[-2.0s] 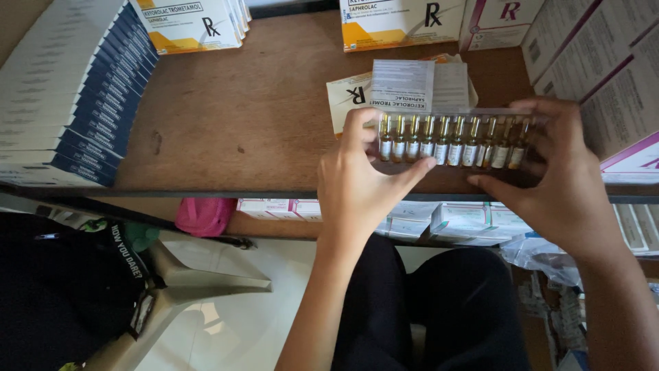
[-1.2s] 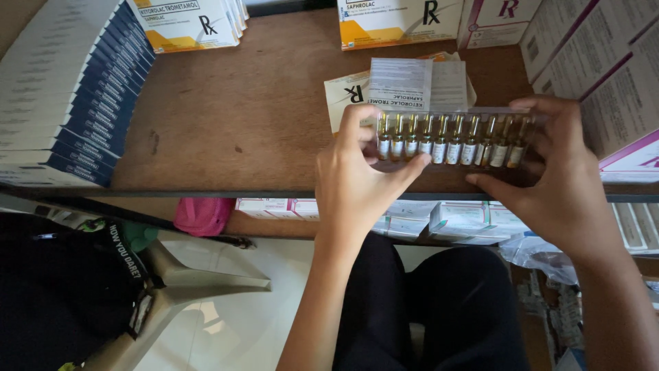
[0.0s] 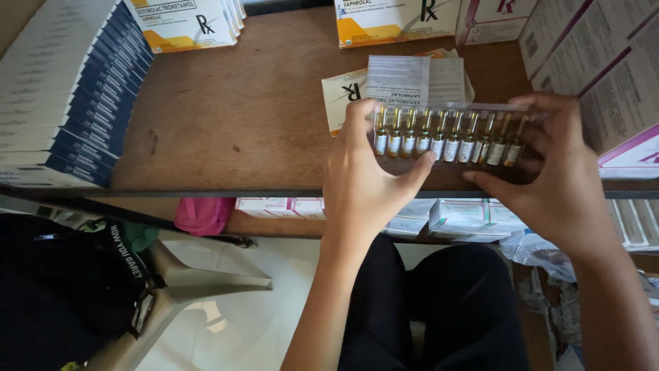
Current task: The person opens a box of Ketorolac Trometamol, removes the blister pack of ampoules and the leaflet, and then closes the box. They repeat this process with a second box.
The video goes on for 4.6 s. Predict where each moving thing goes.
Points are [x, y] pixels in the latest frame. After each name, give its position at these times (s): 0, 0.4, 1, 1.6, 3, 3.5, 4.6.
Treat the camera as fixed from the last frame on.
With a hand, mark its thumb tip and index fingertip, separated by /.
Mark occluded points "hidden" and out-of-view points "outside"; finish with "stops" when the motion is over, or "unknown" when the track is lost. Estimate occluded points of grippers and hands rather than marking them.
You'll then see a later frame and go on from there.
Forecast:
left hand: [433, 150]/[377, 104] [435, 153]/[376, 106] [431, 154]/[376, 106] [445, 152]/[376, 104] [455, 153]/[377, 103] stops

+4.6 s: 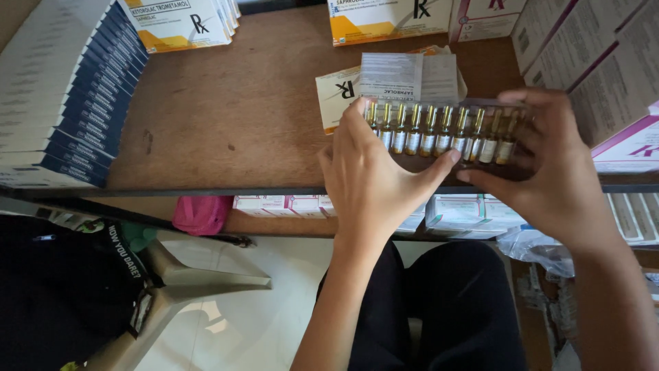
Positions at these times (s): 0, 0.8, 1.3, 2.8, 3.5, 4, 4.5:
left hand: [451, 150]/[367, 101] [429, 137]/[366, 99] [364, 137]/[366, 104] [361, 133]/[365, 105] stops
right hand: [464, 177]/[508, 101] [473, 176]/[511, 94] [480, 158]/[508, 94] [489, 164]/[504, 93] [488, 161]/[504, 93] [490, 164]/[503, 92] [500, 167]/[502, 95]

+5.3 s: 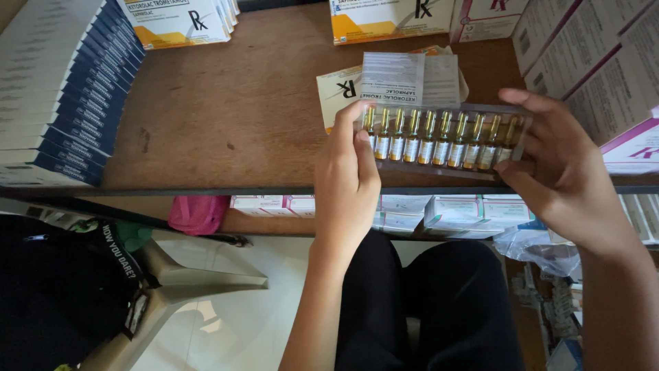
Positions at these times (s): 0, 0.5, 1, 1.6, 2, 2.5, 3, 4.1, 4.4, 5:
clear blister tray of amber ampoules: [442, 138] [443, 140] [446, 145] [443, 141] [442, 141] [447, 128] [448, 118] [456, 105] [451, 102] [452, 100]
folded white paper leaflet: [409, 79] [409, 79] [409, 79] [409, 79] [409, 79] [409, 79] [409, 79] [393, 80] [367, 84] [345, 71]
left hand: [361, 134]/[367, 104] [361, 134]/[367, 106] [365, 129]/[370, 110] [358, 122]/[370, 112] [360, 127]/[367, 117] [363, 129]/[368, 116] [366, 129]/[368, 96] [391, 125]/[367, 64] [382, 121]/[356, 65] [349, 105]/[334, 37]
right hand: [504, 168]/[509, 97] [484, 179]/[505, 96] [475, 195]/[494, 110] [478, 191]/[495, 109] [479, 188]/[497, 104] [487, 170]/[536, 87] [480, 163]/[521, 71] [482, 152]/[529, 76] stops

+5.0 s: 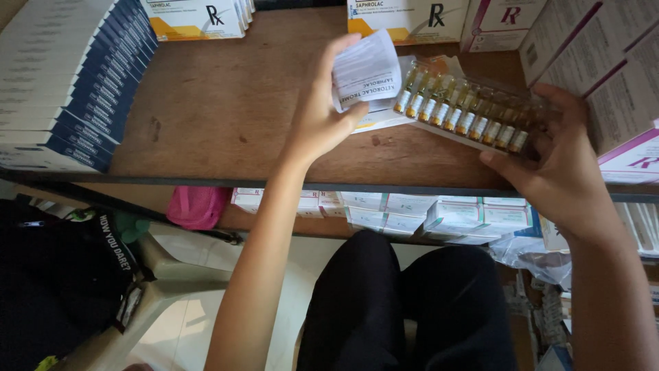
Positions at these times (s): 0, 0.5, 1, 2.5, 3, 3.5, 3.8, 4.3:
clear blister tray of amber ampoules: [465, 108] [464, 113] [466, 117] [484, 108] [485, 106] [485, 108] [476, 113] [477, 115]
folded white paper leaflet: [368, 71] [370, 73] [409, 97] [438, 102] [440, 97] [439, 100] [430, 109] [431, 112]
white and yellow Ketorolac box: [396, 99] [396, 99] [396, 99] [396, 99] [396, 99] [361, 110] [343, 107] [339, 107]
left hand: [365, 106]/[357, 39] [361, 106]/[358, 40] [388, 131]/[411, 58] [436, 115]/[438, 49] [398, 52]/[399, 24] [343, 144]/[354, 93] [398, 157]/[391, 100] [389, 147]/[385, 135]
right hand: [490, 158]/[540, 88] [489, 160]/[538, 89] [489, 162]/[537, 86] [459, 123]/[537, 77] [464, 118]/[540, 75] [464, 120]/[539, 76] [455, 125]/[535, 79] [457, 125]/[549, 79]

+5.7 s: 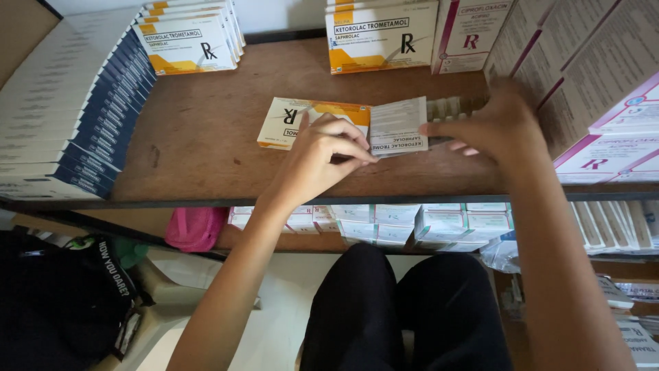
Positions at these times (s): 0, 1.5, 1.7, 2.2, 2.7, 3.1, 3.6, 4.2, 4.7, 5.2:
clear blister tray of amber ampoules: [443, 124] [442, 130] [443, 129] [438, 141] [436, 144] [439, 143] [433, 145] [431, 144] [424, 145] [417, 145]
folded white paper leaflet: [398, 127] [399, 131] [400, 130] [398, 140] [395, 144] [398, 142] [393, 142] stops
white and yellow Ketorolac box: [314, 127] [315, 125] [315, 124] [317, 126] [312, 133] [315, 134] [317, 140] [316, 139] [317, 146] [322, 143]
left hand: [366, 167]/[372, 161] [359, 170]/[347, 165] [359, 168]/[347, 165] [359, 171]/[340, 168] [372, 119]/[373, 110] [375, 118]/[374, 118] [384, 131]/[382, 103] [363, 164]/[367, 169] [373, 177]/[373, 172] [376, 174]/[369, 117]
right hand: [428, 133]/[465, 98] [429, 133]/[467, 112] [431, 132]/[468, 111] [426, 147]/[478, 119] [426, 150]/[474, 115] [428, 150]/[464, 138] [419, 152]/[485, 112] [416, 151]/[480, 112] [408, 148]/[470, 115] [405, 155]/[468, 113]

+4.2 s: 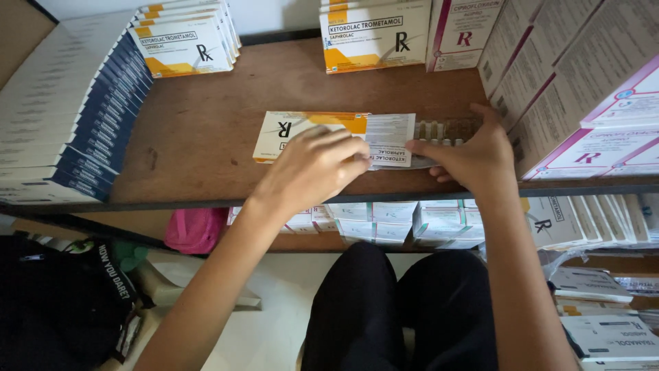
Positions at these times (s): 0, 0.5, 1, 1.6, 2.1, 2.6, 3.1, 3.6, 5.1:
clear blister tray of amber ampoules: [427, 142] [420, 143] [412, 144] [406, 148] [413, 155] hidden hidden hidden hidden
white and yellow Ketorolac box: [311, 138] [312, 145] [317, 143] [336, 141] [349, 144] [351, 147] stops
left hand: [359, 163]/[363, 168] [369, 176]/[369, 170] [372, 173]/[364, 116] [391, 178]/[389, 114] [400, 184]/[404, 120] [398, 187]/[405, 122] [402, 184]/[405, 122] [400, 187]/[402, 122] [404, 185]/[415, 125]
right hand: [412, 149]/[476, 109] [404, 146]/[466, 113] [401, 153]/[463, 110] [451, 135]/[457, 112] [430, 150]/[434, 124] [422, 152]/[431, 129] [416, 152]/[438, 132] [417, 156]/[436, 132] [424, 156]/[427, 134]

